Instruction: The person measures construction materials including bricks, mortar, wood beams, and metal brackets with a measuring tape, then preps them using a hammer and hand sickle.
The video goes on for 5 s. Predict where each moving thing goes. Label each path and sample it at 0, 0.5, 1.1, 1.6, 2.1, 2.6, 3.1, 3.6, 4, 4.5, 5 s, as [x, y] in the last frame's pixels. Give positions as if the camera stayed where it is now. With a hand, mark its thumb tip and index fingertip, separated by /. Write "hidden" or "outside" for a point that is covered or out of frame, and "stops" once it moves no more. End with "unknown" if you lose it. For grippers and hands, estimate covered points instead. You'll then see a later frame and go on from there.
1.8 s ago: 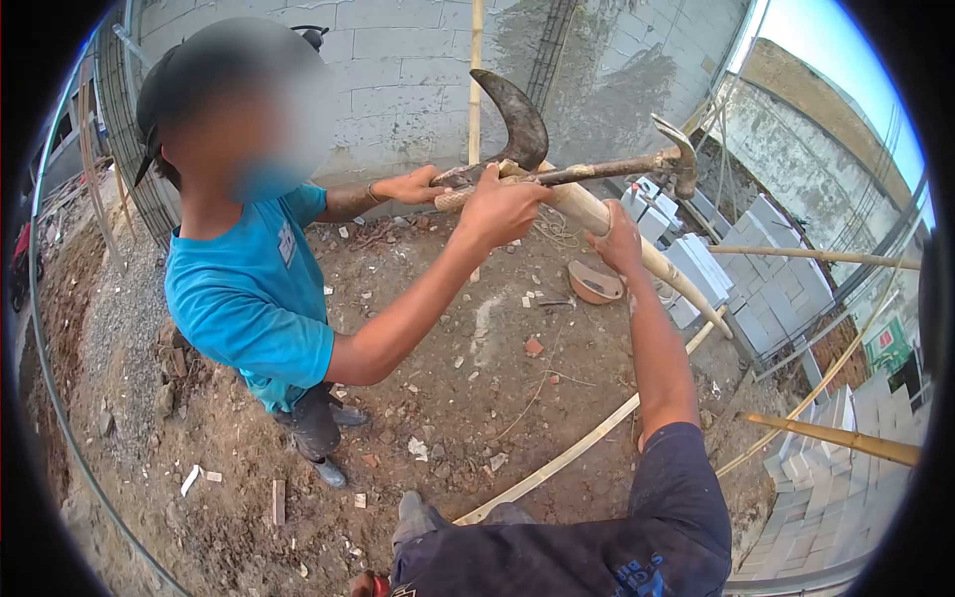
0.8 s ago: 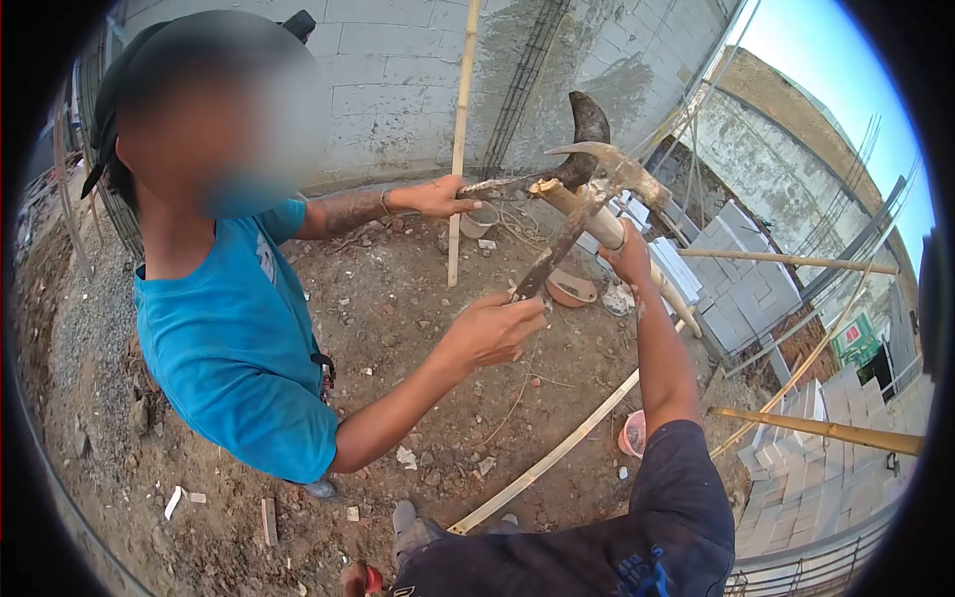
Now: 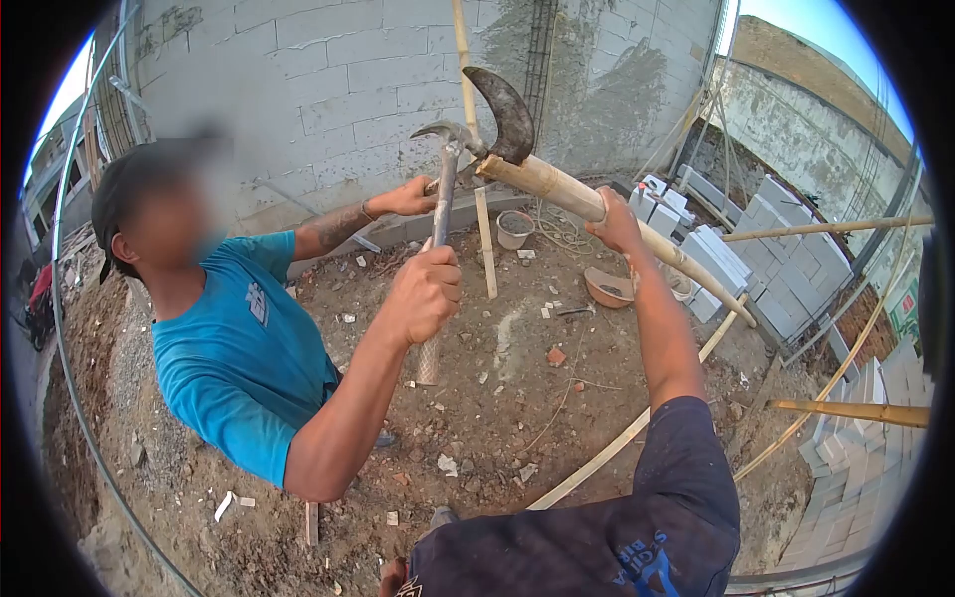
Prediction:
red tape measure: hidden hidden hidden hidden hidden [354, 541] [296, 564] [243, 544] [232, 540] [230, 440] [235, 392]
thick bamboo pole: [627, 227] [643, 219] [670, 215] [697, 208] stops
left hand: [402, 560]/[404, 562] [397, 555]/[396, 557] [395, 533]/[391, 535] [384, 513]/[377, 513] [378, 497]/[371, 492] [371, 538]/[371, 533] [319, 558]/[316, 557] [249, 532]/[250, 540] [235, 525]/[238, 528] [234, 427]/[235, 431] [242, 375]/[241, 382]
right hand: [588, 224]/[598, 197] [599, 216]/[609, 188] [620, 207]/[637, 179] [617, 385]/[636, 385] outside [546, 584]/[549, 588] outside [416, 550]/[420, 559] [376, 549]/[386, 557] [337, 496]/[340, 510] [310, 452]/[312, 460]

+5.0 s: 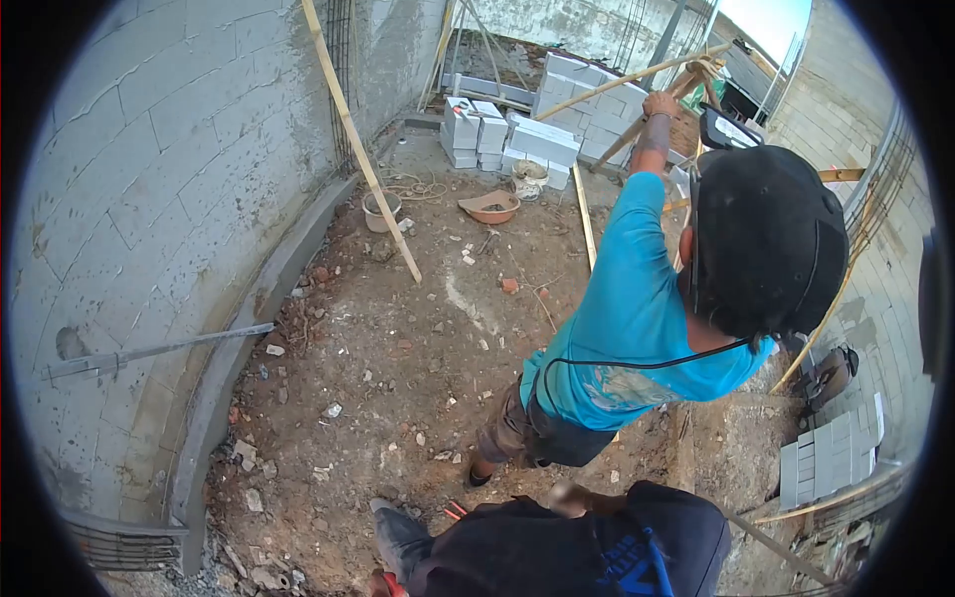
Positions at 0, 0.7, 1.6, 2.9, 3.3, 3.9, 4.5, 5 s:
red tape measure: [394, 585] [311, 491] [346, 270] [391, 122] [417, 107] [421, 85] [413, 101] [418, 100]
left hand: [374, 567]/[379, 572] [304, 468]/[310, 477] [354, 248]/[351, 259] [397, 113]/[397, 119] [421, 99]/[420, 103] [425, 80]/[418, 84] [415, 99]/[412, 104] [419, 100]/[417, 104]
right hand: [558, 504]/[560, 507] [449, 415]/[452, 414] [459, 247]/[464, 255] [474, 143]/[476, 148] [461, 124]/[462, 128] [427, 78]/[425, 82] [429, 97]/[431, 101] [428, 99]/[431, 104]

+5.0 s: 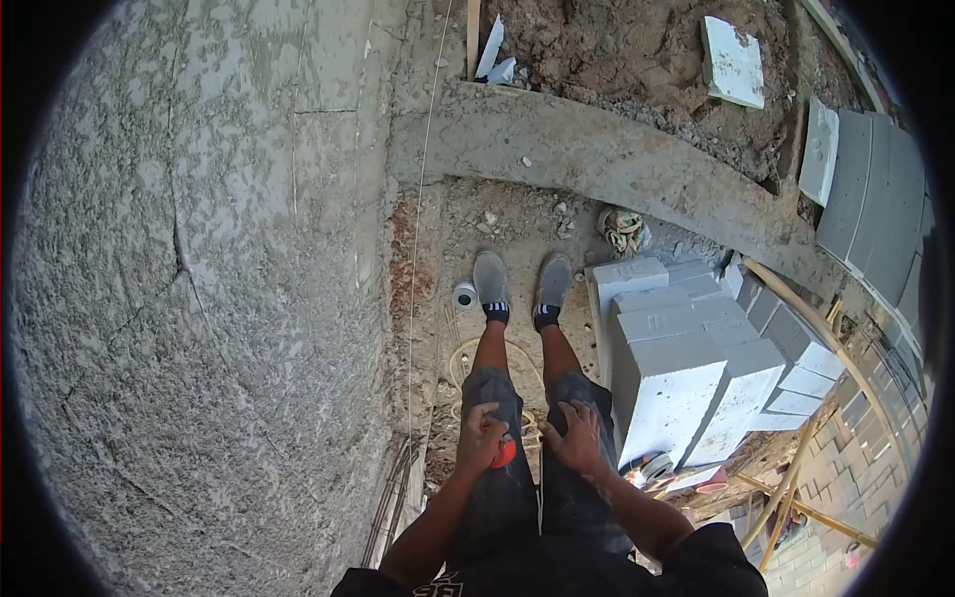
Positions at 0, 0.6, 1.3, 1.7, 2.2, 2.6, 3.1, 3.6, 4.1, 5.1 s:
red tape measure: [503, 452] [664, 435] [672, 441] [672, 441] [677, 467] [668, 488] hidden hidden hidden hidden
left hand: [502, 423]/[498, 409] [459, 429]/[439, 399] [521, 449]/[505, 428] [629, 501]/[619, 484] [651, 503]/[657, 481] [630, 500]/[629, 485] [632, 521]/[631, 516] [597, 557]/[597, 554] [612, 543]/[614, 538] [574, 568]/[577, 564]
right hand: [543, 435]/[562, 404] [677, 441]/[682, 430] [598, 542]/[588, 531] [572, 561]/[566, 555] [480, 528]/[473, 519] [511, 559]/[502, 550] [462, 536]/[453, 529] [460, 555]/[457, 550] [506, 555]/[504, 552] [502, 576]/[500, 573]

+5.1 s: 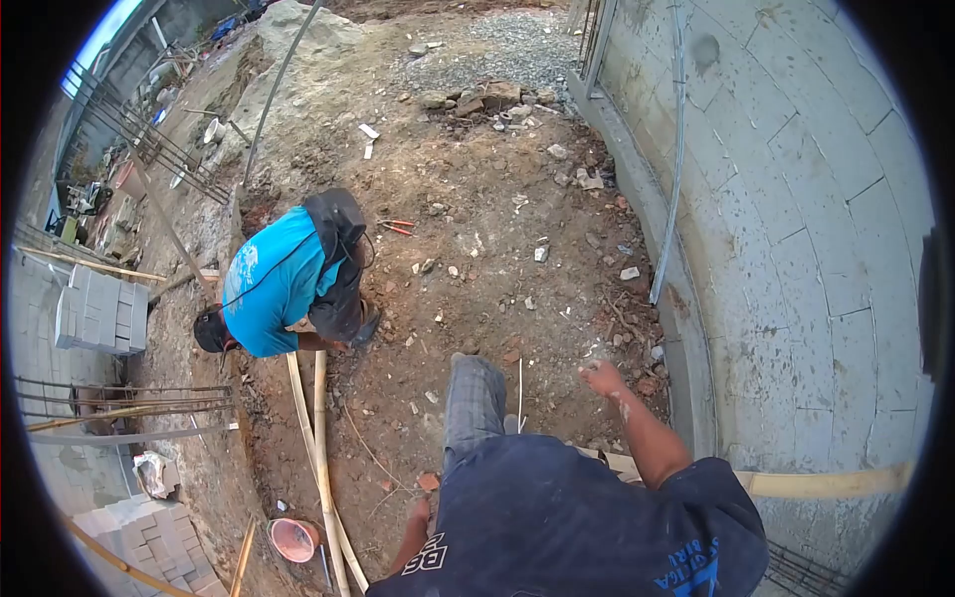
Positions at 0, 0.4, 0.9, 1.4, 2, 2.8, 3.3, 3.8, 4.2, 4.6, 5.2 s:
long grey metal bar: hidden hidden [572, 11] [572, 11] [572, 11] [572, 11] [572, 11] [572, 11] outside outside outside
long grey metal bar: hidden hidden [577, 13] [577, 13] [577, 13] [577, 13] [577, 13] outside outside outside outside
left hand: [434, 497]/[431, 495] [410, 288]/[412, 293] [434, 134]/[433, 140] [432, 78]/[431, 84] [451, 26]/[448, 32] outside outside outside outside outside outside
right hand: [578, 372]/[583, 374] [551, 278]/[559, 284] [563, 187]/[567, 197] [562, 54]/[564, 61] [542, 60]/[546, 67] outside outside outside outside outside outside

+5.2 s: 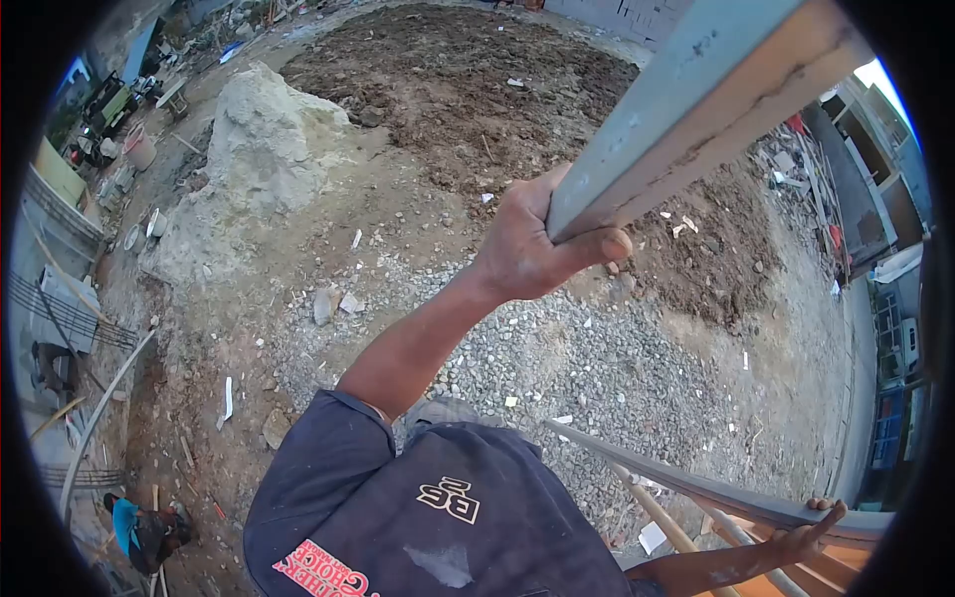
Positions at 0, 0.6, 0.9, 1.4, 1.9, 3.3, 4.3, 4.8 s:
long grey metal bar: [634, 164] [222, 235] [138, 286] [102, 393] [104, 467] [152, 558] [167, 565] [178, 575]
long grey metal bar: [724, 496] [741, 410] [611, 271] [266, 193] [165, 218] [116, 267] [113, 276] [113, 281]
left hand: [629, 258]/[608, 216] [259, 287]/[274, 252] [170, 308]/[188, 287] [136, 385]/[142, 381] [134, 427]/[142, 429] [147, 494]/[152, 514] [160, 512]/[170, 534] [170, 521]/[180, 545]
right hand: [841, 507]/[838, 496] [894, 375]/[877, 355] [808, 205]/[720, 158] [260, 105]/[280, 103] [146, 162]/[163, 169] [82, 201]/[89, 222] [90, 240]/[98, 236] [90, 247]/[97, 242]

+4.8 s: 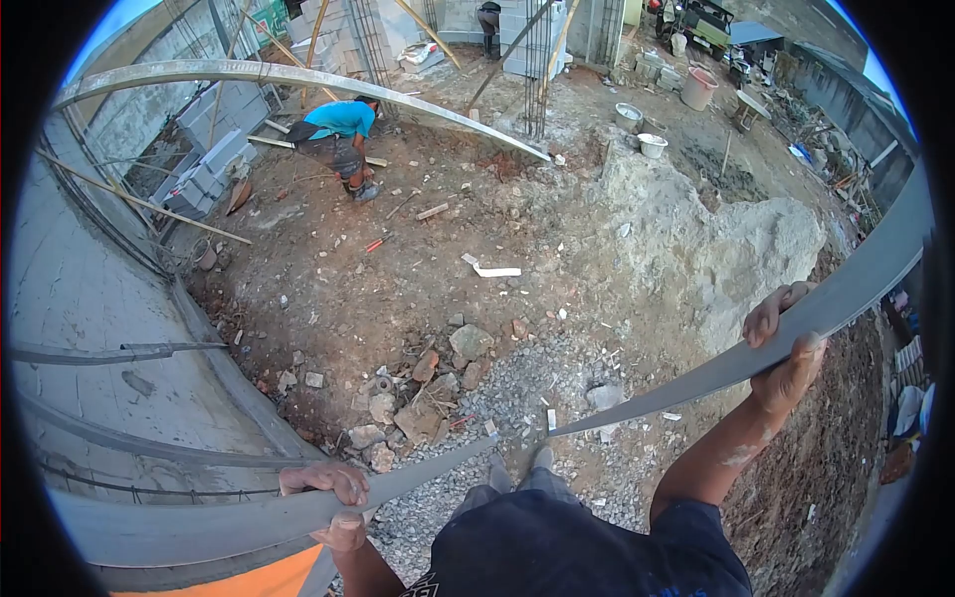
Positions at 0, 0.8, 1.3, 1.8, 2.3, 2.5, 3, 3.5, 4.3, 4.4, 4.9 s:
long grey metal bar: [269, 519] [250, 529] [258, 532] [265, 532] [271, 514] [269, 510] [265, 508] [271, 513] [273, 511] [271, 512] [279, 517]
long grey metal bar: [739, 363] [722, 384] [722, 387] [725, 390] [734, 385] [741, 382] [734, 384] [735, 391] [750, 389] [749, 391] [755, 397]
left hand: [356, 516]/[315, 484] [357, 518]/[319, 486] [360, 521]/[323, 489] [380, 518]/[333, 487] [382, 513]/[340, 472] [383, 512]/[341, 470] [381, 510]/[339, 469] [385, 513]/[345, 472] [389, 517]/[347, 475] stops
right hand: [811, 341]/[789, 294] [808, 355]/[791, 305] [813, 358]/[793, 305] [818, 361]/[798, 309] [824, 359]/[803, 312] [823, 362]/[803, 312] [822, 365]/[802, 313] [824, 372]/[805, 319] [819, 373]/[799, 320] [820, 376]/[801, 323] [827, 385]/[813, 331]

